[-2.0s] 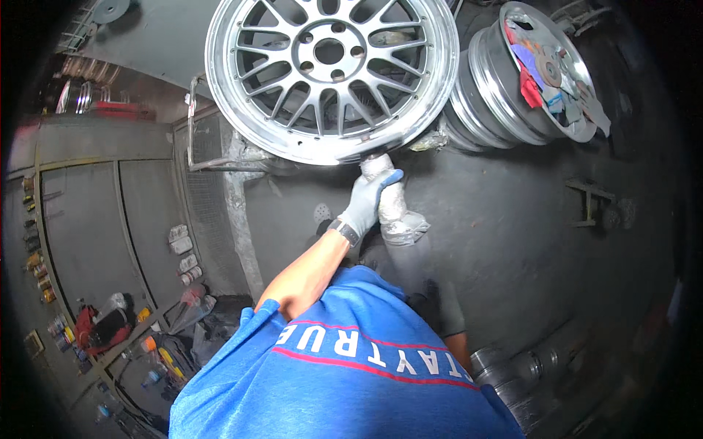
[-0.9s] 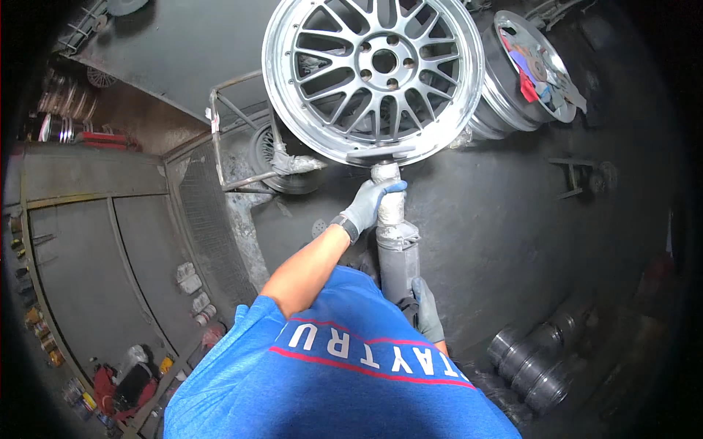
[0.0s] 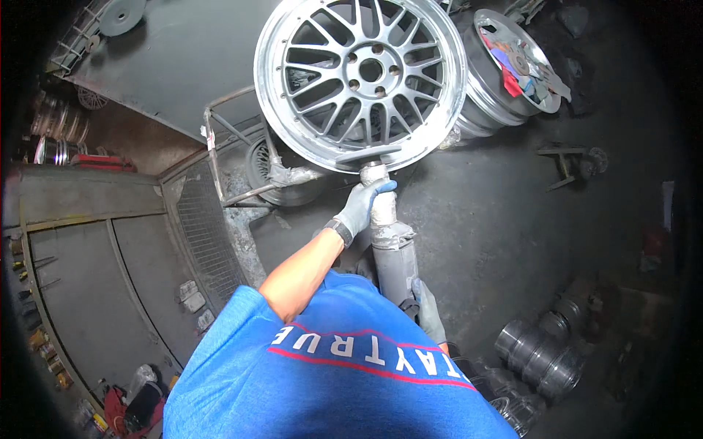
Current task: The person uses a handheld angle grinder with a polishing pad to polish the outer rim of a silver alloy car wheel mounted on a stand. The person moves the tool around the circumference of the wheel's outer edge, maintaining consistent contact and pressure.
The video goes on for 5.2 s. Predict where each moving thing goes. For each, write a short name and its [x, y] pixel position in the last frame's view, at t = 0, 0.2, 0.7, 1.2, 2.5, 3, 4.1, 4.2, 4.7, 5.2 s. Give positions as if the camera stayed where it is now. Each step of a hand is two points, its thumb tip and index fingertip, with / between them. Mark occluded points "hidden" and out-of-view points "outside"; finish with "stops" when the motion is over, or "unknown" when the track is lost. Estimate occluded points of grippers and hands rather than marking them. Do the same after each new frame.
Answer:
gray handheld grinder with polishing disc: [391, 237] [411, 233] [478, 192] [437, 221] [408, 225] [481, 198] [462, 210] [473, 202] [453, 204] [492, 172]
left hand: [391, 184]/[389, 183] [406, 184]/[403, 182] [451, 154]/[450, 151] [422, 175]/[419, 174] [392, 173]/[389, 170] [457, 155]/[453, 152] [438, 164]/[432, 165] [448, 158]/[443, 158] [428, 160]/[425, 160] [462, 132]/[458, 132]
right hand: [416, 283]/[404, 280] [437, 274]/[426, 272] [510, 215]/[502, 210] [472, 251]/[458, 252] [445, 257]/[430, 261] [515, 219]/[503, 219] [499, 229]/[487, 236] [508, 224]/[497, 232] [495, 220]/[480, 229] [529, 190]/[518, 197]

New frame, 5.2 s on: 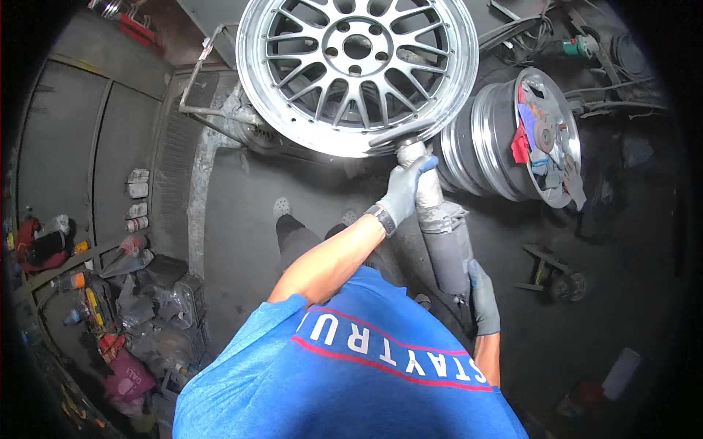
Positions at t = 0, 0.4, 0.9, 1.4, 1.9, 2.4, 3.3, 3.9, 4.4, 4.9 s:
gray handheld grinder with polishing disc: [440, 218] [410, 224] [341, 224] [422, 231] [370, 229] [380, 231] [367, 217] [403, 237] [335, 214] [296, 198]
left hand: [429, 159]/[428, 159] [405, 163]/[406, 164] [349, 161]/[351, 161] [415, 171]/[416, 169] [367, 168]/[363, 166] [374, 172]/[370, 173] [346, 163]/[347, 164] [397, 190]/[394, 183] [326, 155]/[326, 155] [275, 148]/[280, 145]
right hand: [471, 262]/[456, 263] [441, 270]/[426, 272] [367, 273]/[347, 271] [448, 277]/[435, 276] [403, 271]/[388, 271] [414, 272]/[404, 269] [405, 251]/[398, 247] [430, 272]/[422, 265] [365, 256]/[357, 252] [338, 240]/[340, 230]

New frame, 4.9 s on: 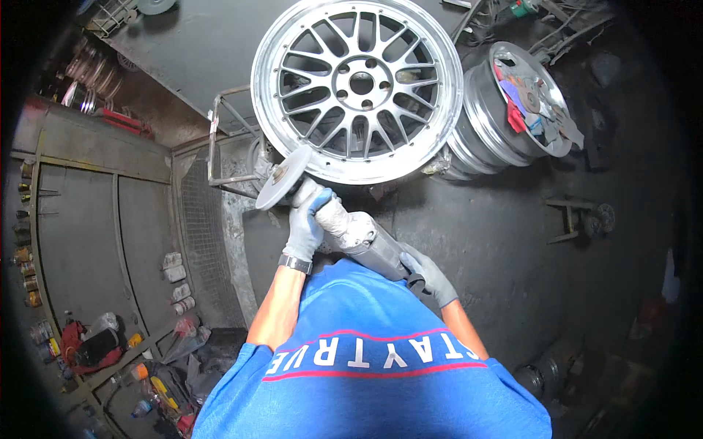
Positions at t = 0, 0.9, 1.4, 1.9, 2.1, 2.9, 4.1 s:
gray handheld grinder with polishing disc: [354, 232] [348, 236] [339, 232] [351, 242] [378, 239] [448, 222] [385, 244]
left hand: [322, 194]/[325, 190] [296, 224]/[301, 223] [298, 215]/[301, 210] [331, 221]/[335, 209] [363, 200]/[359, 192] [432, 170]/[430, 175] [385, 189]/[383, 189]
right hand: [402, 255]/[397, 247] [429, 45]/[437, 46] [443, 117]/[448, 122] [397, 251]/[386, 255] [415, 261]/[403, 263] [482, 262]/[473, 261] [411, 294]/[400, 292]

